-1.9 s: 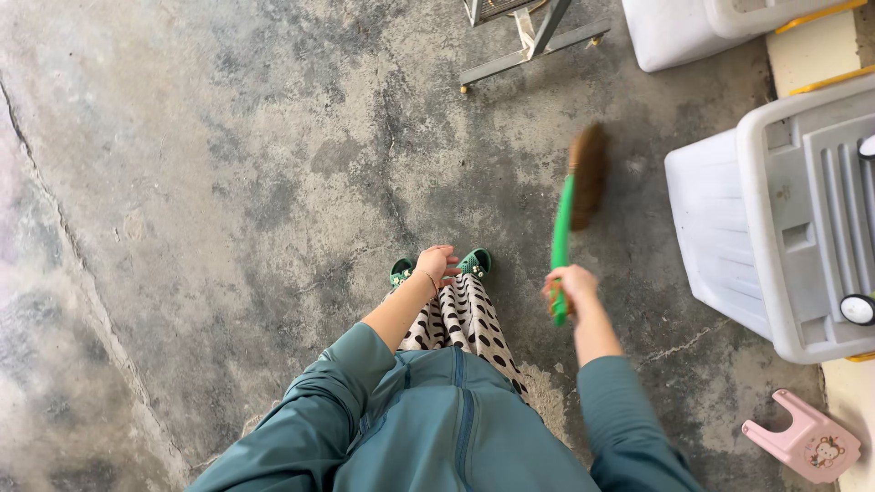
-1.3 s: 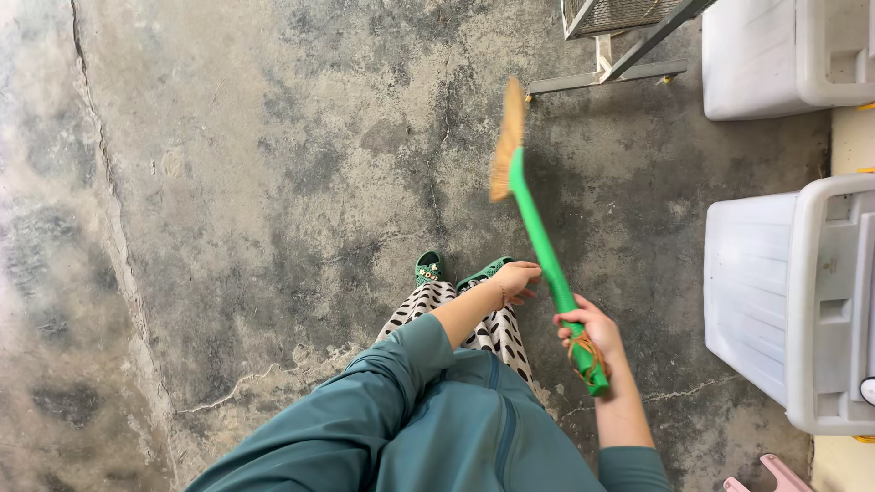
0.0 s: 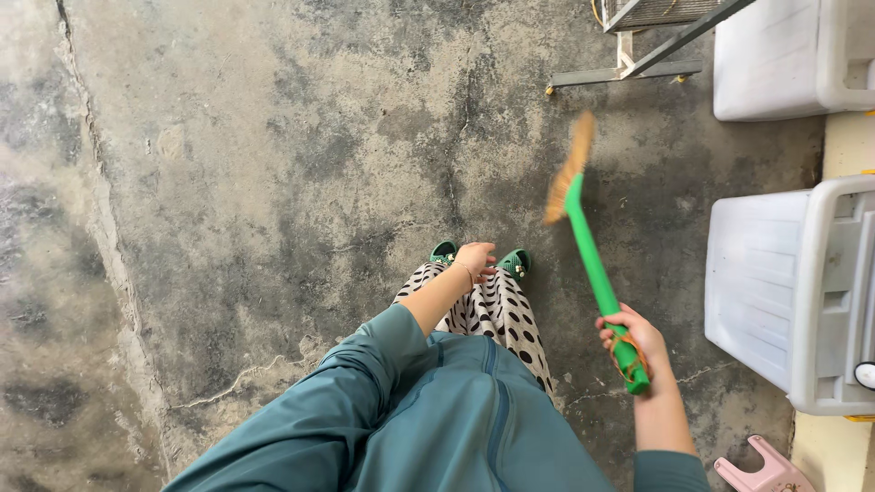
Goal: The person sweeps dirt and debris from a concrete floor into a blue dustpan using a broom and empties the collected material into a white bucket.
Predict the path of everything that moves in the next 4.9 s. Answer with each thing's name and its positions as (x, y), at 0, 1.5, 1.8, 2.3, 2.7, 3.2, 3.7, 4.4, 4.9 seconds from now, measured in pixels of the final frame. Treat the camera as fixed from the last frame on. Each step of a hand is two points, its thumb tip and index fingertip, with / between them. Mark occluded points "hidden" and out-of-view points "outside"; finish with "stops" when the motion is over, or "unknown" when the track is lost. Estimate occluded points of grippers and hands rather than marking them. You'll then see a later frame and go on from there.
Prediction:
green-handled straw broom: (582, 235) (761, 393) (676, 376) (601, 341) (702, 371) (621, 419) (455, 385) (607, 463) (574, 478)
left hand: (490, 245)/(491, 247) (562, 347)/(558, 343) (575, 374)/(566, 369) (591, 366)/(579, 350) (582, 380)/(577, 374) (472, 388)/(471, 381) (442, 388)/(444, 386) (481, 434)/(484, 433) (498, 473)/(501, 470)
right hand: (608, 314)/(603, 302) (728, 431)/(729, 434) (643, 423)/(640, 419) (636, 424)/(620, 396) (700, 444)/(696, 436) (591, 441)/(589, 442) (453, 439)/(454, 441) outside outside

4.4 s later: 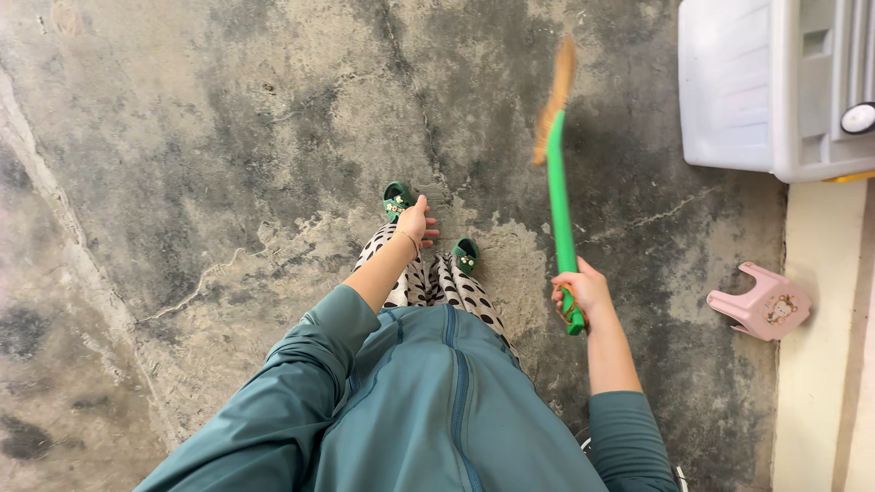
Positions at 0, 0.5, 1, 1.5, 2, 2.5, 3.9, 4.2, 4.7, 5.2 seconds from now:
green-handled straw broom: (558, 178) (534, 238) (418, 214) (454, 247) (253, 207) (454, 155) (314, 343) (386, 339) (206, 179) (281, 233)
left hand: (421, 197)/(429, 209) (447, 241)/(455, 249) (425, 249)/(435, 256) (352, 262)/(363, 266) (319, 266)/(329, 267) (384, 216)/(392, 219) (321, 295)/(345, 289) (375, 303)/(388, 285) (319, 247)/(330, 236) (299, 190)/(317, 181)
right hand: (556, 277)/(557, 258) (518, 280)/(514, 284) (485, 291)/(474, 266) (442, 282)/(440, 287) (311, 246)/(313, 251) (487, 194)/(486, 198) (302, 286)/(315, 286) (361, 279)/(369, 276) (211, 115)/(222, 111) (276, 143)/(280, 149)

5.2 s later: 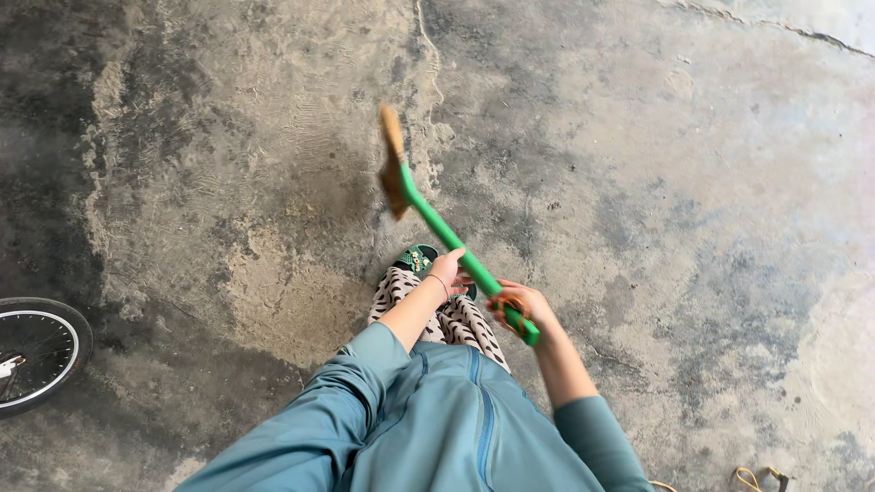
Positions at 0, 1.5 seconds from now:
green-handled straw broom: (433, 223) (569, 246)
left hand: (461, 250)/(461, 259) (553, 283)/(551, 297)
right hand: (500, 292)/(496, 279) (545, 294)/(550, 296)

